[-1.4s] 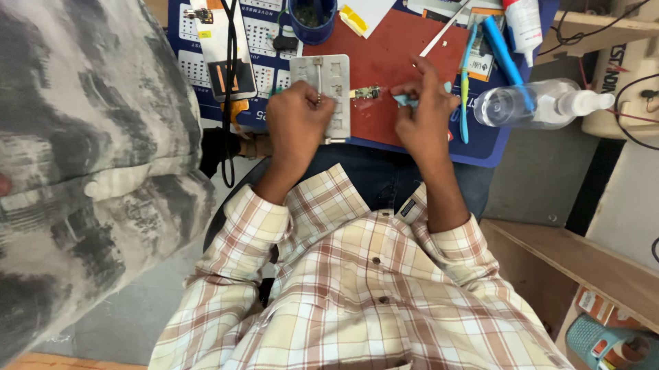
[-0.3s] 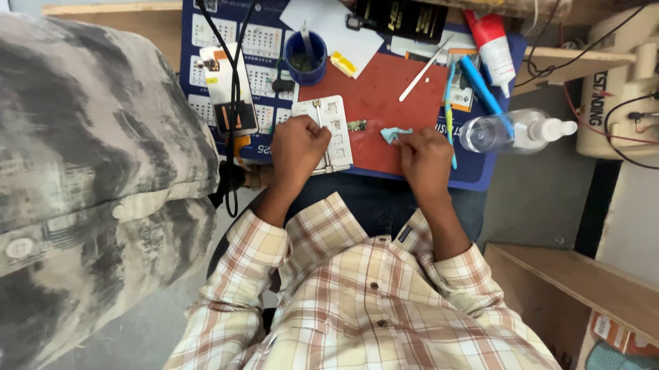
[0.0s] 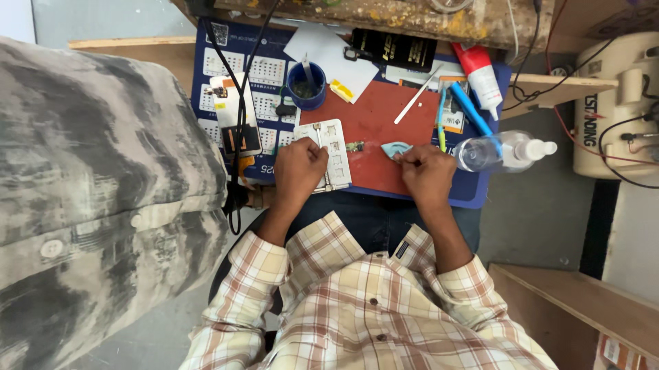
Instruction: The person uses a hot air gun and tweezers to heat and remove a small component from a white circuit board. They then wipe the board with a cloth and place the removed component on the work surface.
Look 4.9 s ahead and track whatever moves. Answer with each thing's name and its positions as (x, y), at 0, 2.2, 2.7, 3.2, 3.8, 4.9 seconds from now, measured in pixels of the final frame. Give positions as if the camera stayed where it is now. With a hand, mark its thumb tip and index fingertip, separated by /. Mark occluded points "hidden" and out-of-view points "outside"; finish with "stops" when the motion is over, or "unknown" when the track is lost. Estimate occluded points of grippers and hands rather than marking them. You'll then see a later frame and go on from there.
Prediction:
black hot air gun: hidden hidden hidden (265, 46) (271, 171) (259, 146)
light blue cloth: (395, 150) (399, 125) stops
white metal holder with small circuit board: (325, 154) (294, 145) stops
left hand: (326, 148)/(319, 156) (227, 56)/(189, 53) unknown
right hand: (403, 156)/(407, 156) (404, 141)/(414, 144) (406, 141)/(402, 132) (405, 140)/(412, 138) (292, 178)/(280, 149) (410, 134)/(407, 115)

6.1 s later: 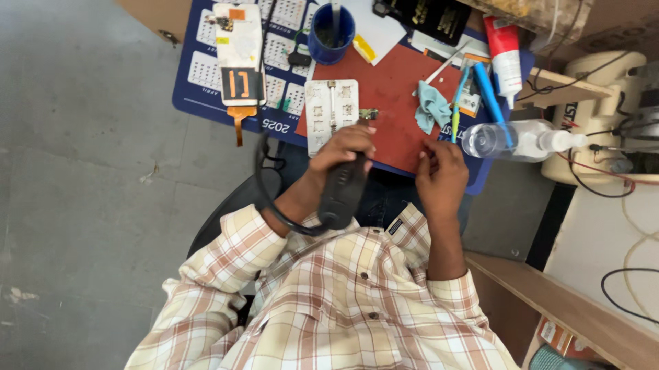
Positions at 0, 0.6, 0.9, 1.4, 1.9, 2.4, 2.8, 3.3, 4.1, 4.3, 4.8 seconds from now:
black hot air gun: (343, 187) (312, 153) (315, 157) (191, 94) (253, 105) (177, 136) (141, 140) (73, 127) (85, 81) (91, 85) (93, 89)
left hand: (371, 158)/(350, 152) (354, 144)/(322, 122) (354, 143)/(321, 124) (250, 98)/(164, 62) (305, 111)/(251, 72) (243, 148)/(198, 114) (210, 148)/(156, 113) (126, 139)/(70, 92) (113, 119)/(97, 88) (116, 125)/(101, 90) (117, 127)/(104, 91)
right hand: (425, 153)/(427, 142) (421, 158)/(427, 143) (420, 159)/(426, 144) (413, 164)/(421, 149) (437, 129)/(439, 111) (299, 94)/(296, 93) (293, 101)/(290, 84) (349, 115)/(324, 99) (313, 67)/(317, 73) stops

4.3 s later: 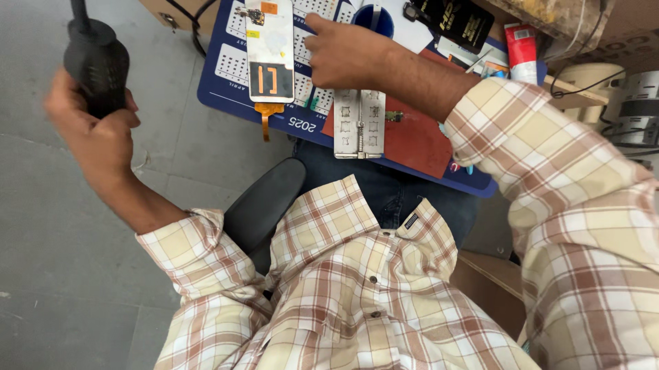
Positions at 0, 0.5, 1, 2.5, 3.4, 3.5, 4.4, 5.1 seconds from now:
black hot air gun: (100, 70) (105, 75) (99, 84) (352, 98) (355, 106) (355, 105) (347, 96) (347, 95)
metal tweezers: hidden hidden hidden (434, 177) (411, 163) (410, 163) (407, 165) (405, 164)
left hand: (126, 115)/(112, 76) (129, 119)/(116, 77) (129, 126)/(115, 88) (395, 116)/(379, 75) (387, 127)/(370, 68) (387, 125)/(361, 65) (390, 124)/(383, 91) (392, 123)/(388, 100)
right hand: (339, 67)/(346, 75) (341, 69)/(344, 74) (322, 65)/(316, 66) (419, 158)/(428, 152) (404, 153)/(411, 146) (402, 153)/(410, 146) (401, 156)/(408, 148) (399, 157)/(406, 150)

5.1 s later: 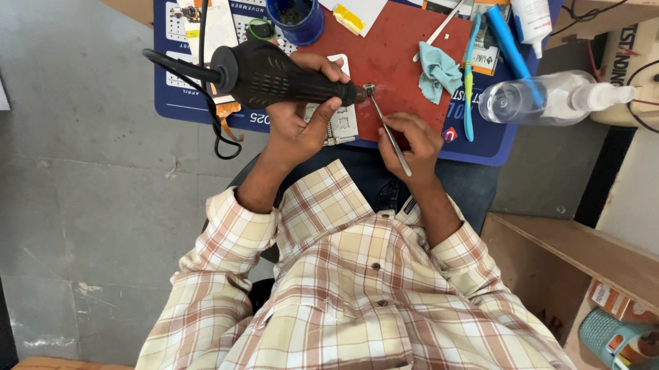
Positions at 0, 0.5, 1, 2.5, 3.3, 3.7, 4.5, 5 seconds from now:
black hot air gun: (283, 79) (282, 79) (283, 77) (296, 69) (282, 76) (287, 75) (293, 77) (294, 78)
left hand: (344, 98)/(329, 74) (342, 97)/(326, 69) (342, 97)/(327, 71) (345, 100)/(335, 73) (344, 93)/(329, 65) (345, 92)/(331, 65) (352, 96)/(340, 70) (354, 96)/(342, 69)

